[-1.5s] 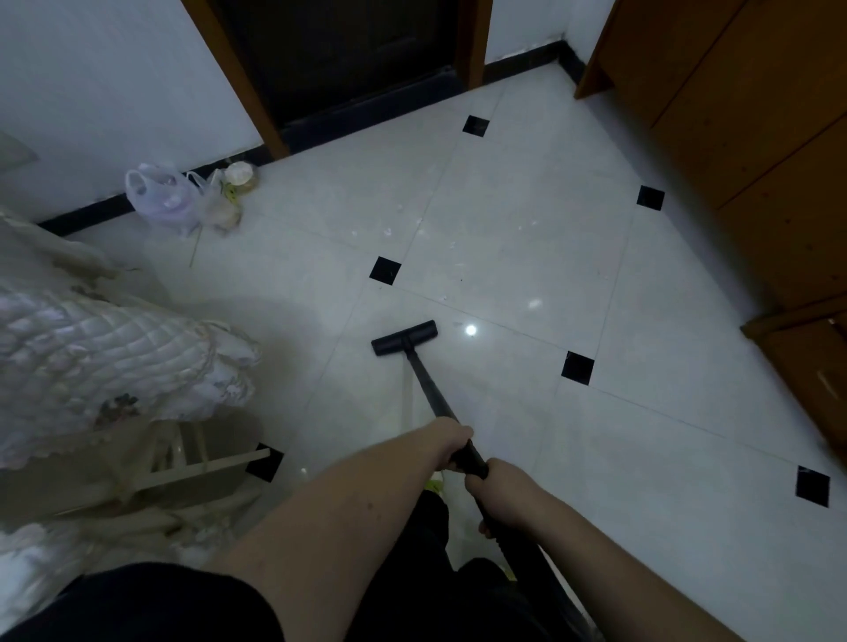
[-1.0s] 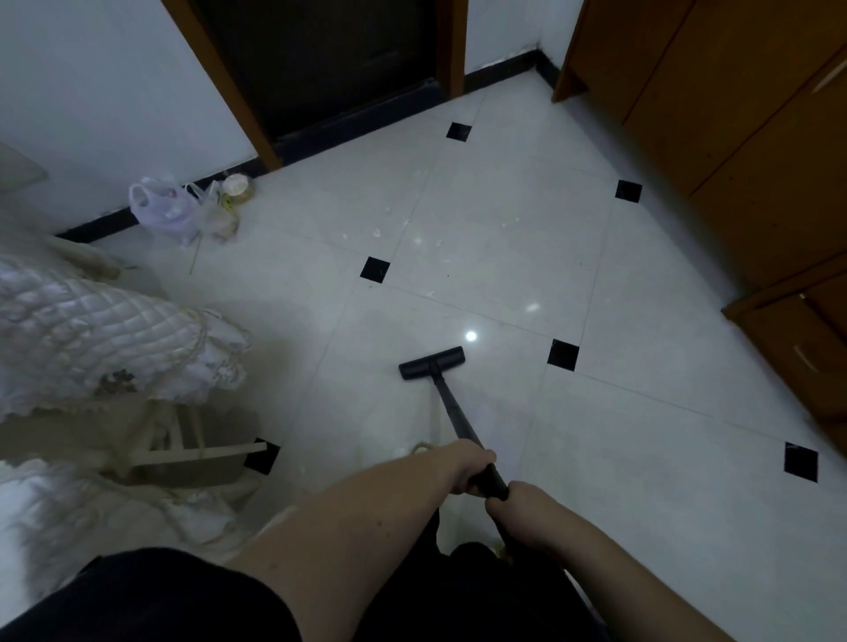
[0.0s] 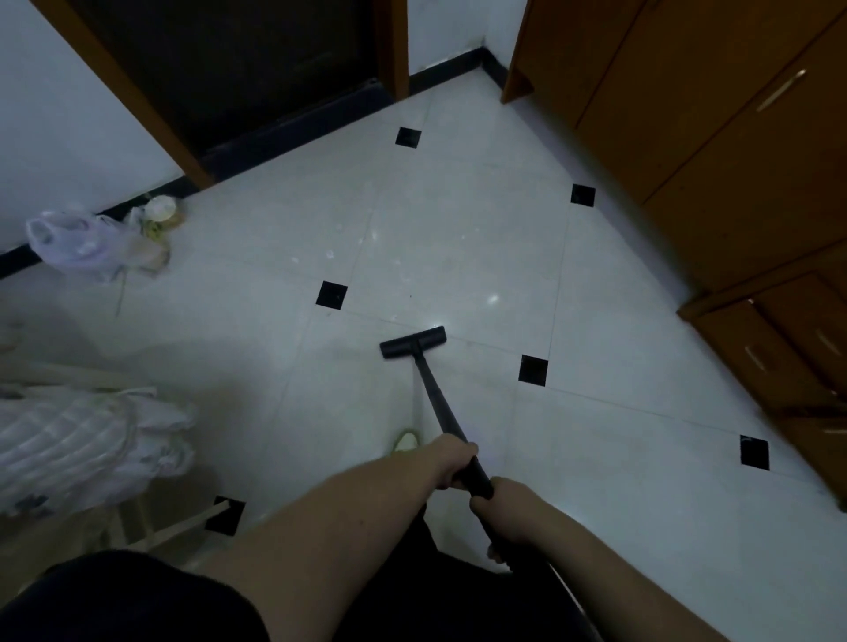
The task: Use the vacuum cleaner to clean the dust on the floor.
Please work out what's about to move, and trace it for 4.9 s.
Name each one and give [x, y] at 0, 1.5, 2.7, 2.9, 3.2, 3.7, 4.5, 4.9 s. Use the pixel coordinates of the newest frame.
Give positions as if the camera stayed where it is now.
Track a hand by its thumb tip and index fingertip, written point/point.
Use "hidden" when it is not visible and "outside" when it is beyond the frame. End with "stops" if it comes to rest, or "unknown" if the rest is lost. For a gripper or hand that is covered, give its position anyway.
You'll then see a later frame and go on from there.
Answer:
black vacuum wand with floor nozzle: [441, 406] [534, 530] [502, 441] [520, 491] [561, 565] [534, 525] [488, 373] [504, 420]
left hand: [476, 451]/[469, 459] [554, 584]/[539, 589] [524, 505]/[508, 508] [541, 555]/[518, 552] [578, 635]/[559, 629] [558, 586]/[538, 583] [505, 424]/[487, 426] [524, 479]/[508, 480]
right hand: [477, 500]/[481, 508] outside [526, 563]/[525, 574] [544, 632]/outside outside outside [505, 458]/[507, 471] [537, 531]/[536, 546]

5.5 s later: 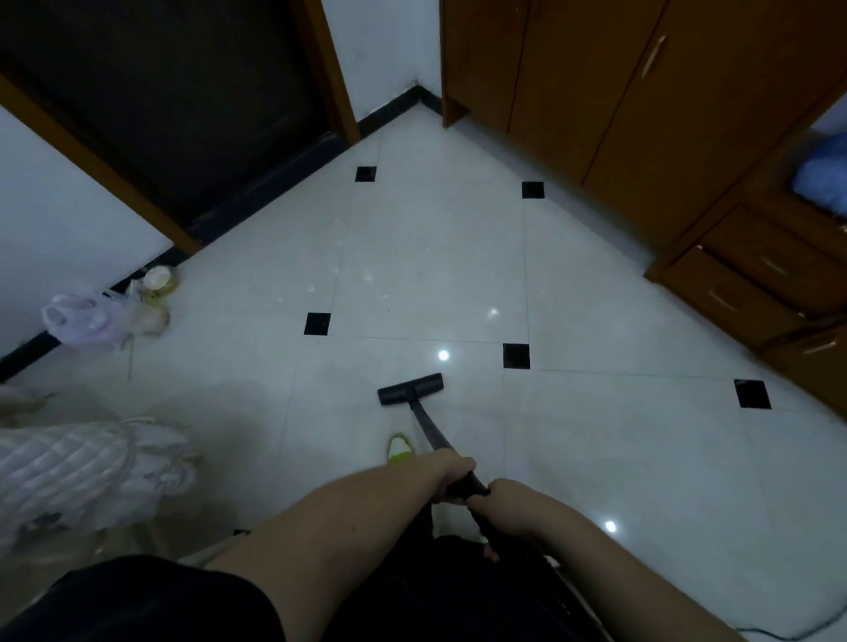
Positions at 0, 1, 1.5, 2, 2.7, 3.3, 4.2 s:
black vacuum wand with floor nozzle: [433, 432] [265, 342] [247, 320] [277, 357] [250, 329] [203, 277] [225, 275]
left hand: [471, 468]/[467, 481] [314, 371]/[313, 384] [293, 342]/[295, 357] [329, 376]/[326, 387] [300, 350]/[302, 362] [248, 306]/[248, 318] [272, 300]/[271, 310]
right hand: [476, 502]/[481, 519] [285, 385]/[293, 389] [267, 354]/[270, 361] [307, 392]/[312, 398] [272, 361]/[274, 367] [203, 304]/[215, 313] [238, 299]/[239, 303]

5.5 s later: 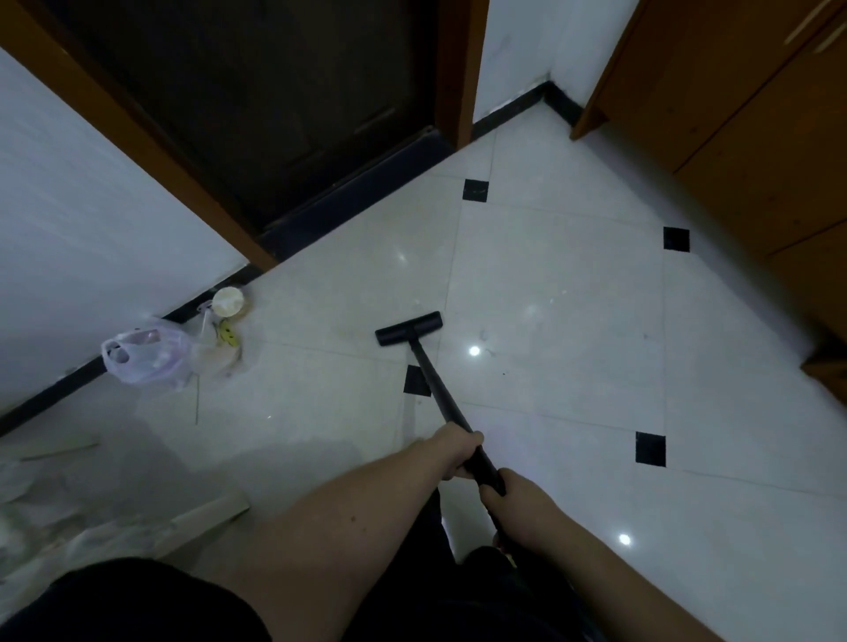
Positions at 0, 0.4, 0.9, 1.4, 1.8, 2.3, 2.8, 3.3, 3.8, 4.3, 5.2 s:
black vacuum wand with floor nozzle: [441, 394] [477, 454] [554, 560] [597, 526] [588, 437] [601, 485] [625, 574] [523, 511] [454, 394] [473, 421] [483, 413]
left hand: [481, 438]/[472, 443] [510, 497]/[503, 502] [592, 599]/[579, 605] [614, 573]/[600, 575] [597, 487]/[593, 496] [618, 544]/[605, 548] [648, 622]/[635, 630] [569, 552]/[559, 560] [488, 432]/[478, 440] [515, 460]/[508, 473] [520, 448]/[509, 449]
right hand: [481, 484]/[486, 495] [519, 562]/[525, 579] outside outside [622, 545]/[620, 563] [648, 622]/outside outside [609, 638]/outside [501, 482]/[505, 494] [532, 514]/[540, 528] [535, 500]/[540, 518]

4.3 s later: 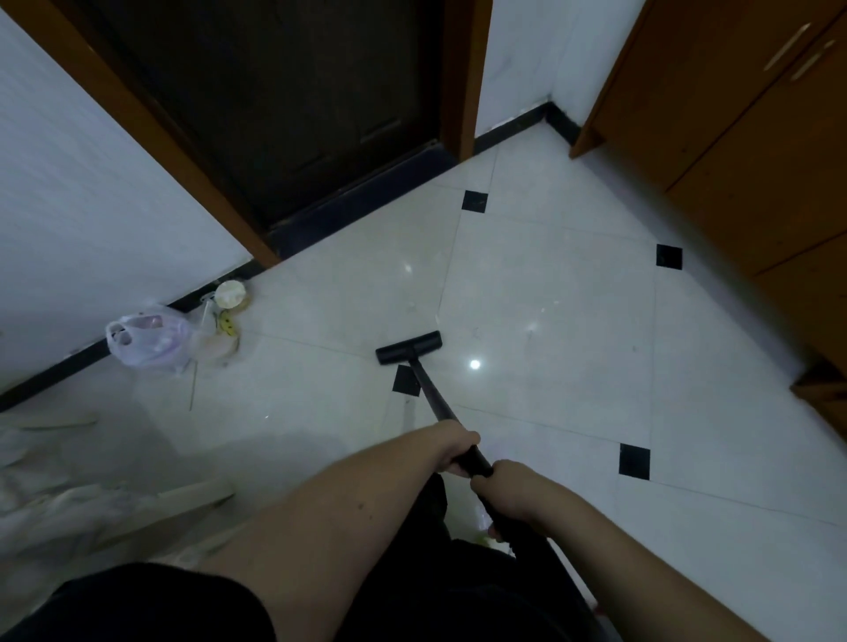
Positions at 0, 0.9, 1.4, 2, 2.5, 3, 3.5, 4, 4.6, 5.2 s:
black vacuum wand with floor nozzle: [435, 398] [447, 392] [417, 325] [419, 329] [475, 419] [508, 434] [497, 369] [498, 351] [535, 461] [559, 414]
left hand: [475, 441]/[469, 453] [482, 431]/[473, 432] [448, 370]/[435, 373] [444, 369]/[433, 372] [501, 463]/[487, 460] [530, 487]/[514, 482] [507, 417]/[492, 412] [507, 399]/[496, 397] [541, 514]/[529, 512] [561, 466]/[541, 458]
right hand: [479, 482]/[486, 495] [484, 471]/[487, 487] [435, 393]/[438, 406] [430, 391]/[433, 403] [498, 509]/[503, 527] [526, 537]/[524, 555] [495, 445]/[496, 461] [493, 416]/[491, 430] [533, 563]/[530, 584] [557, 501]/[551, 514]

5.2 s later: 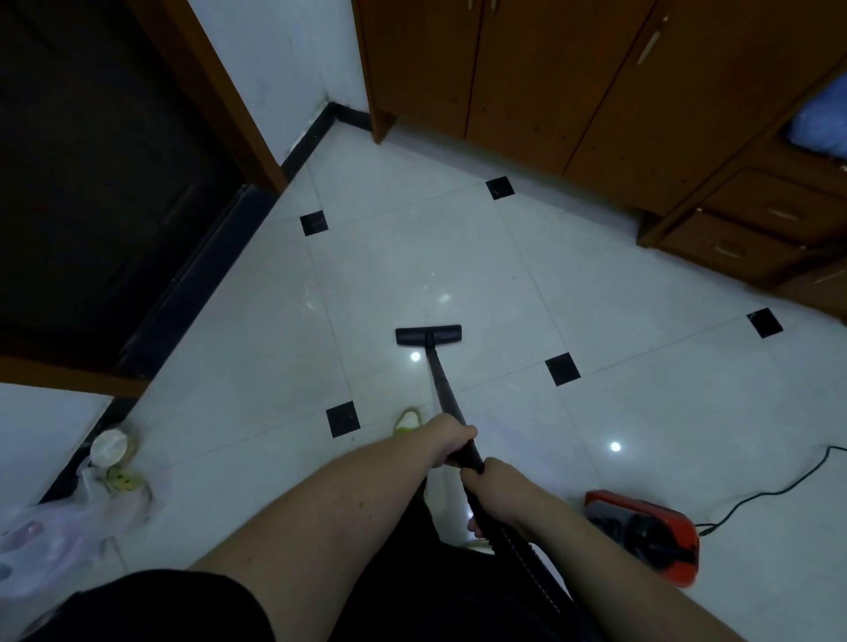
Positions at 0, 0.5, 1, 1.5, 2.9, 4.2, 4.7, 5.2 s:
black vacuum wand with floor nozzle: [445, 390] [424, 302] [419, 320] [427, 397] [423, 224] [541, 319] [561, 244] [573, 267]
left hand: [474, 431]/[460, 432] [445, 349]/[432, 352] [444, 372]/[432, 375] [451, 438]/[443, 440] [440, 270]/[431, 279] [544, 370]/[531, 373] [558, 294]/[541, 297] [571, 320]/[554, 324]
right hand: [470, 473]/[470, 489] [429, 367]/[429, 374] [422, 394]/[426, 404] [438, 480]/[435, 497] [422, 270]/[423, 272] [536, 383]/[538, 388] [558, 289]/[555, 296] [574, 320]/[572, 326]

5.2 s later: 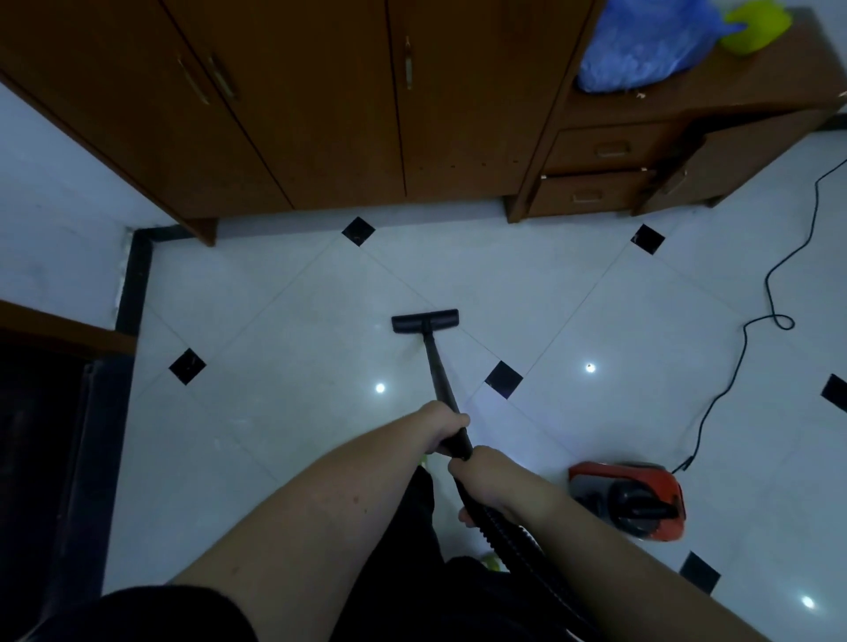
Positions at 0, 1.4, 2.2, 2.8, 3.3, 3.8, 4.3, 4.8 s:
black vacuum wand with floor nozzle: [439, 377] [502, 303] [546, 436] [539, 387] [589, 309] [612, 357] [612, 442] [510, 411]
left hand: [468, 423]/[455, 425] [518, 348]/[495, 350] [583, 496]/[557, 497] [555, 443]/[532, 439] [581, 358]/[558, 354] [616, 417]/[592, 419] [631, 501]/[614, 506] [555, 458]/[549, 467]
right hand: [460, 469]/[461, 483] [513, 370]/[511, 383] [603, 574]/[606, 588] [561, 480]/[564, 499] [574, 363]/[568, 370] [630, 443]/[619, 450] [668, 574]/[653, 585] [592, 521]/[592, 535]

